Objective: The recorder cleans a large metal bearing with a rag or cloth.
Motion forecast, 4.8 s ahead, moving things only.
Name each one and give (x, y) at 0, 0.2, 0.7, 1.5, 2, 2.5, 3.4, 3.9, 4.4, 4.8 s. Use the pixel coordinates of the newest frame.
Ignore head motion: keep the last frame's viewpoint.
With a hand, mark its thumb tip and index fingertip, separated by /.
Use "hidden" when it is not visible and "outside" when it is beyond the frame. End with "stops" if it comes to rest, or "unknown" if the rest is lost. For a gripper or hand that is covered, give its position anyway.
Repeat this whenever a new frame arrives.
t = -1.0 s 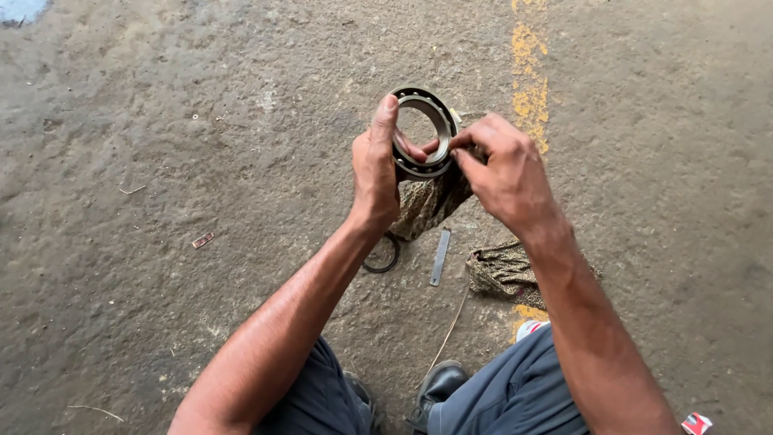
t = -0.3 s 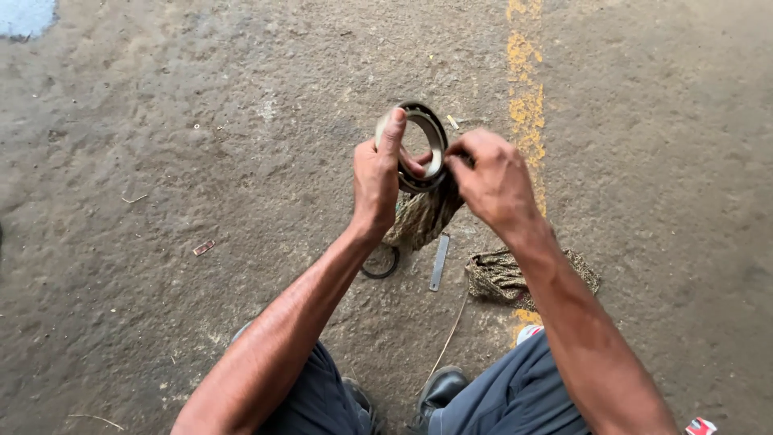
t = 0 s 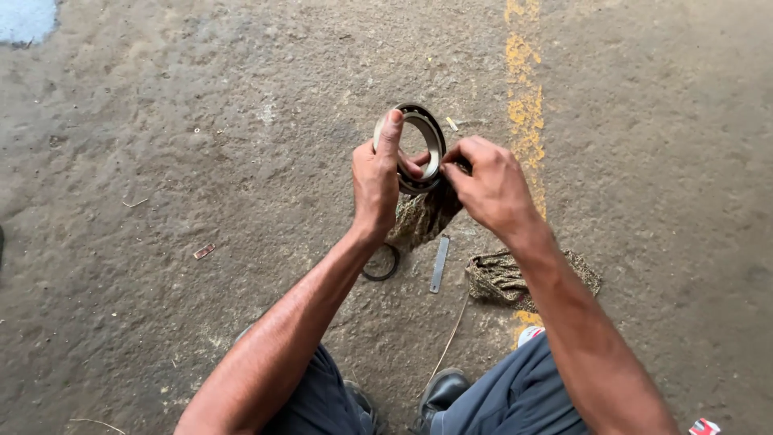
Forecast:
large metal ball bearing: (411, 147) (409, 139) (396, 127) (402, 139) (407, 131) (429, 147) (443, 164) (454, 188) (446, 195) (434, 191)
dirty olive patterned rag: (425, 214) (422, 206) (446, 187) (426, 204) (470, 166) (487, 136) (516, 141) (460, 186) (449, 193) (434, 191)
left hand: (390, 120)/(411, 162) (379, 112)/(409, 131) (350, 107)/(385, 144) (379, 126)/(407, 167) (365, 111)/(394, 148) (367, 115)/(406, 147) (390, 114)/(413, 158) (413, 137)/(432, 173) (414, 141)/(430, 185) (403, 138)/(424, 179)
right hand: (445, 165)/(449, 166) (453, 148)/(454, 148) (462, 141)/(458, 140) (439, 158)/(444, 159) (522, 109)/(512, 110) (515, 105)/(518, 91) (543, 107)/(543, 100) (457, 154)/(454, 146) (445, 159)/(446, 149) (437, 157)/(431, 155)

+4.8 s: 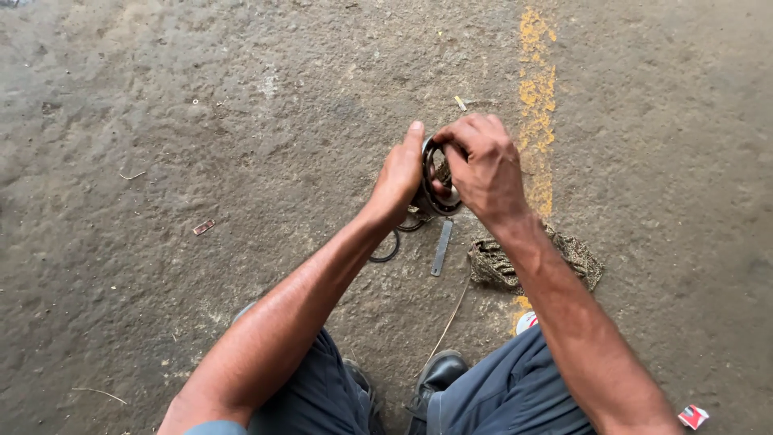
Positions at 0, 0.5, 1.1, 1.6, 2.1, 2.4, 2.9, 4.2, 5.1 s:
large metal ball bearing: (442, 176) (436, 172) (429, 181) (427, 184) (429, 185) (428, 187) (423, 161) (397, 161) (412, 157)
dirty olive patterned rag: (443, 176) (437, 204) (438, 210) (440, 206) (439, 208) (437, 210) (472, 150) (440, 179) (494, 131)
left hand: (412, 122)/(432, 164) (410, 124)/(429, 171) (408, 131)/(425, 177) (409, 130)/(422, 179) (412, 131)/(424, 182) (413, 133)/(425, 183) (388, 109)/(403, 150) (388, 125)/(428, 136) (418, 120)/(459, 127)
right hand: (447, 141)/(441, 140) (439, 143)/(447, 143) (438, 145)/(434, 154) (449, 143)/(445, 162) (448, 148)/(444, 158) (448, 152)/(444, 160) (511, 113)/(519, 100) (448, 162)/(439, 152) (524, 99)/(526, 82)

